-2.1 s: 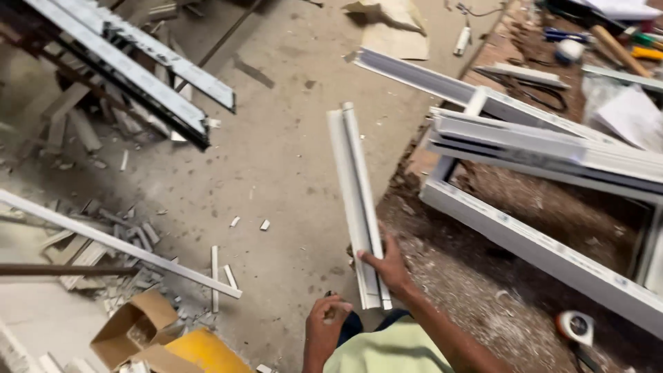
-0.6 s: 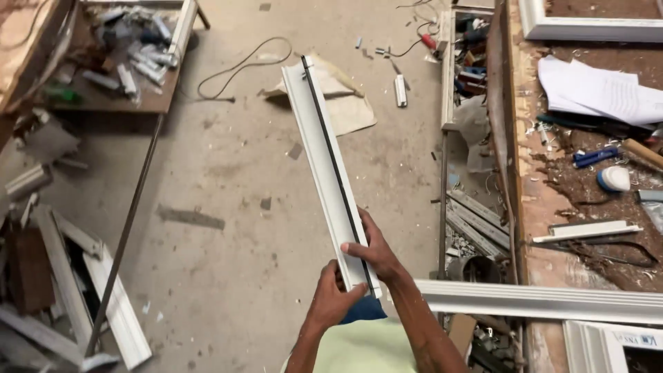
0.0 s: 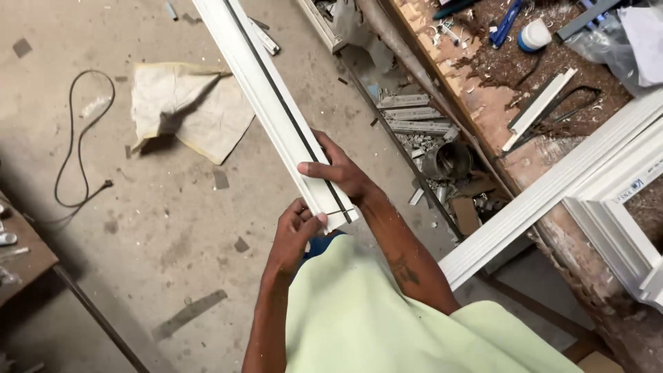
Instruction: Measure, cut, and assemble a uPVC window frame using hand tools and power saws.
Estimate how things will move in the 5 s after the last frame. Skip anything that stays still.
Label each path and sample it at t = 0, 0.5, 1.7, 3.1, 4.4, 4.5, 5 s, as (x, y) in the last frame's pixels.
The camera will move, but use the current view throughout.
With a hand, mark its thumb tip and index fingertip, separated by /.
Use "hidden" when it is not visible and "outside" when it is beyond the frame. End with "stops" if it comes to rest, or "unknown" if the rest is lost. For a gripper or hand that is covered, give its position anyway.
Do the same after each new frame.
white uPVC profile with black gasket: (267, 95) (259, 11) outside outside outside outside outside
tin snips with teal handles: hidden hidden (471, 0) outside outside outside outside
left hand: (320, 212)/(320, 200) (270, 85)/(285, 95) outside outside outside outside outside
right hand: (302, 165)/(301, 128) (261, 34)/(279, 40) outside/(471, 5) outside outside outside outside

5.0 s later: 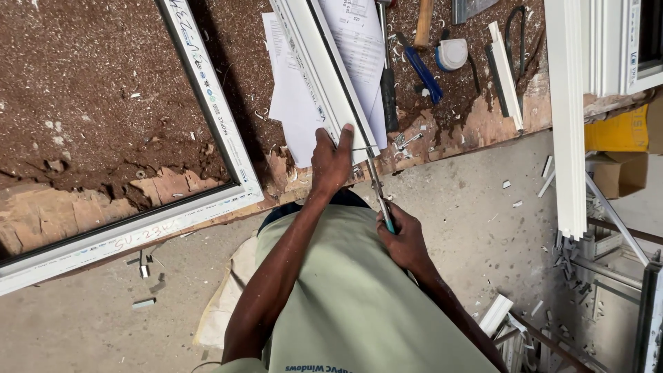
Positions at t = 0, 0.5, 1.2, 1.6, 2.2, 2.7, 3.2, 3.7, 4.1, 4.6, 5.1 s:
tin snips with teal handles: (383, 207) (380, 202) (386, 196) (395, 210) (427, 206) (444, 240) (438, 202) (398, 207) (391, 201) (384, 198) (382, 196)
left hand: (350, 124)/(338, 142) (350, 125)/(340, 138) (349, 121)/(341, 139) (347, 109)/(347, 127) (342, 105)/(341, 127) (347, 106)/(346, 125) (346, 104)/(349, 123) (346, 103)/(347, 124) (345, 103)/(345, 131) (342, 111)/(341, 134) (343, 111)/(340, 137)
right hand: (379, 224)/(378, 218) (371, 209)/(374, 208) (376, 205)/(381, 202) (389, 223)/(394, 219) (414, 224)/(407, 205) (432, 271)/(411, 238) (438, 236)/(422, 219) (405, 228)/(395, 215) (397, 220)/(391, 207) (375, 203)/(379, 211) (370, 207)/(378, 211)

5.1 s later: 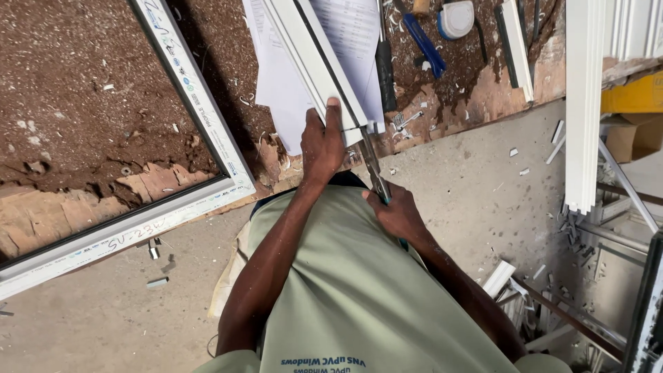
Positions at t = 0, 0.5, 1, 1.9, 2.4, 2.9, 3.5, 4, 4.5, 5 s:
white uPVC profile with black gasket: (309, 50) (246, 54) (223, 53) (346, 66) (358, 51) outside (278, 14) (276, 20) (266, 17) (265, 22)
tin snips with teal handles: (378, 184) (418, 148) (430, 62) hidden hidden (474, 48) (425, 49) (428, 61) (407, 140) (438, 187)
left hand: (332, 100)/(331, 126) (284, 135)/(303, 142) (258, 141)/(281, 153) (199, 164)/(247, 156) (128, 71)/(207, 68) outside (324, 120)/(312, 103) (339, 126)/(315, 103) (339, 121)/(316, 106) (347, 128)/(321, 108)
right hand: (366, 197)/(375, 201) (398, 158)/(400, 152) (415, 85)/(431, 77) outside (493, 48)/(485, 35) (405, 89)/(392, 80) (406, 88)/(443, 70) (425, 72)/(415, 75) (394, 177)/(388, 156) (416, 231)/(402, 201)

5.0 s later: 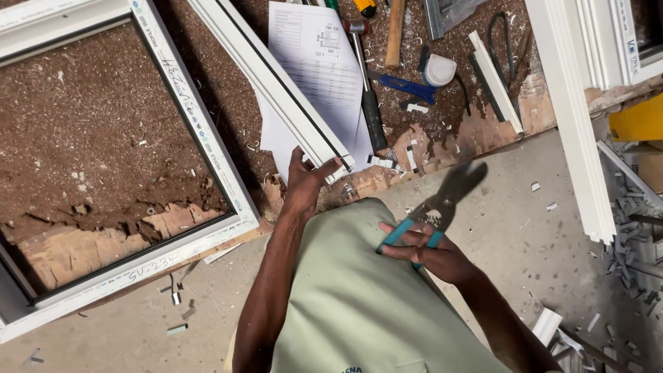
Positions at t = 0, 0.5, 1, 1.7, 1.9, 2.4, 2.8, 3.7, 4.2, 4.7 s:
white uPVC profile with black gasket: (267, 81) (274, 88) (284, 93) (286, 94) (287, 94) (294, 96) (292, 97) (291, 98) (284, 89) (284, 91)
tin snips with teal handles: (433, 213) (445, 214) (391, 208) (389, 203) (388, 204) (386, 201) (384, 204) (386, 211) (399, 208) (425, 210)
left hand: (340, 162)/(319, 146) (335, 149)/(322, 140) (338, 145)/(324, 144) (337, 141)/(326, 147) (337, 142)/(326, 149) (339, 141)/(327, 152) (336, 141)/(326, 149) (331, 136)/(326, 145) (320, 126)/(326, 139) (317, 125)/(322, 129)
right hand: (414, 258)/(397, 228) (422, 230)/(409, 214) (396, 225)/(387, 218) (393, 219)/(392, 205) (387, 215)/(389, 200) (370, 213)/(383, 209) (370, 212)/(381, 212) (379, 216)/(381, 208) (389, 215)/(388, 212) (399, 229)/(391, 208)

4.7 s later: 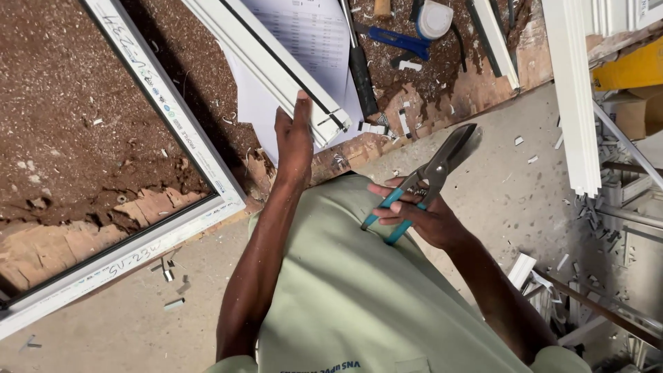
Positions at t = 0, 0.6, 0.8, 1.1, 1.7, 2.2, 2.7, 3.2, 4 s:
white uPVC profile with black gasket: (261, 57) (258, 58) (253, 55) (259, 58) (266, 62) (269, 63) (270, 67) (262, 72) (199, 69)
tin snips with teal handles: (423, 184) (425, 196) (416, 175) (388, 194) (382, 189) (377, 182) (379, 184) (391, 183) (470, 34)
left hand: (303, 98)/(308, 100) (301, 99)/(309, 103) (294, 99)/(291, 104) (298, 100)/(296, 106) (302, 101)/(310, 112) (306, 103)/(310, 128) (313, 108)/(308, 131) (301, 113)/(291, 125) (209, 212)/(189, 215)
right hand: (398, 207)/(388, 185) (398, 213)/(383, 211) (405, 194)/(398, 191) (381, 208)/(392, 214) (372, 202)/(398, 211) (364, 192)/(381, 203) (364, 194)/(380, 203) (382, 194)/(382, 198) (451, 55)/(471, 43)

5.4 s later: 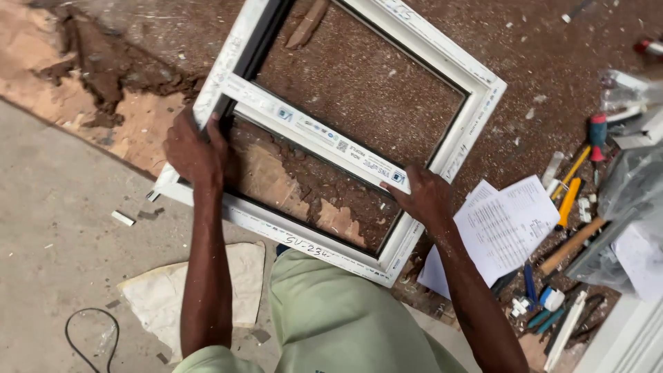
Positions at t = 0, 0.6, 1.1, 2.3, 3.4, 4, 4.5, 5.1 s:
white uPVC profile with black gasket: (316, 135) (320, 125) (320, 116) (369, 129) (356, 123) (346, 130) (349, 120) (350, 122)
left hand: (211, 116)/(187, 108) (212, 115)/(191, 108) (212, 115)/(192, 109) (209, 109)/(188, 103) (212, 113)/(191, 106) (212, 123)/(192, 113) (297, 247)/(271, 216) (294, 239)/(269, 210)
right hand: (386, 183)/(407, 177) (391, 180)/(410, 174) (388, 178)/(408, 173) (337, 205)/(364, 200) (309, 189)/(333, 192) (308, 178)/(342, 162) (318, 173)/(343, 144) (324, 173)/(345, 149)

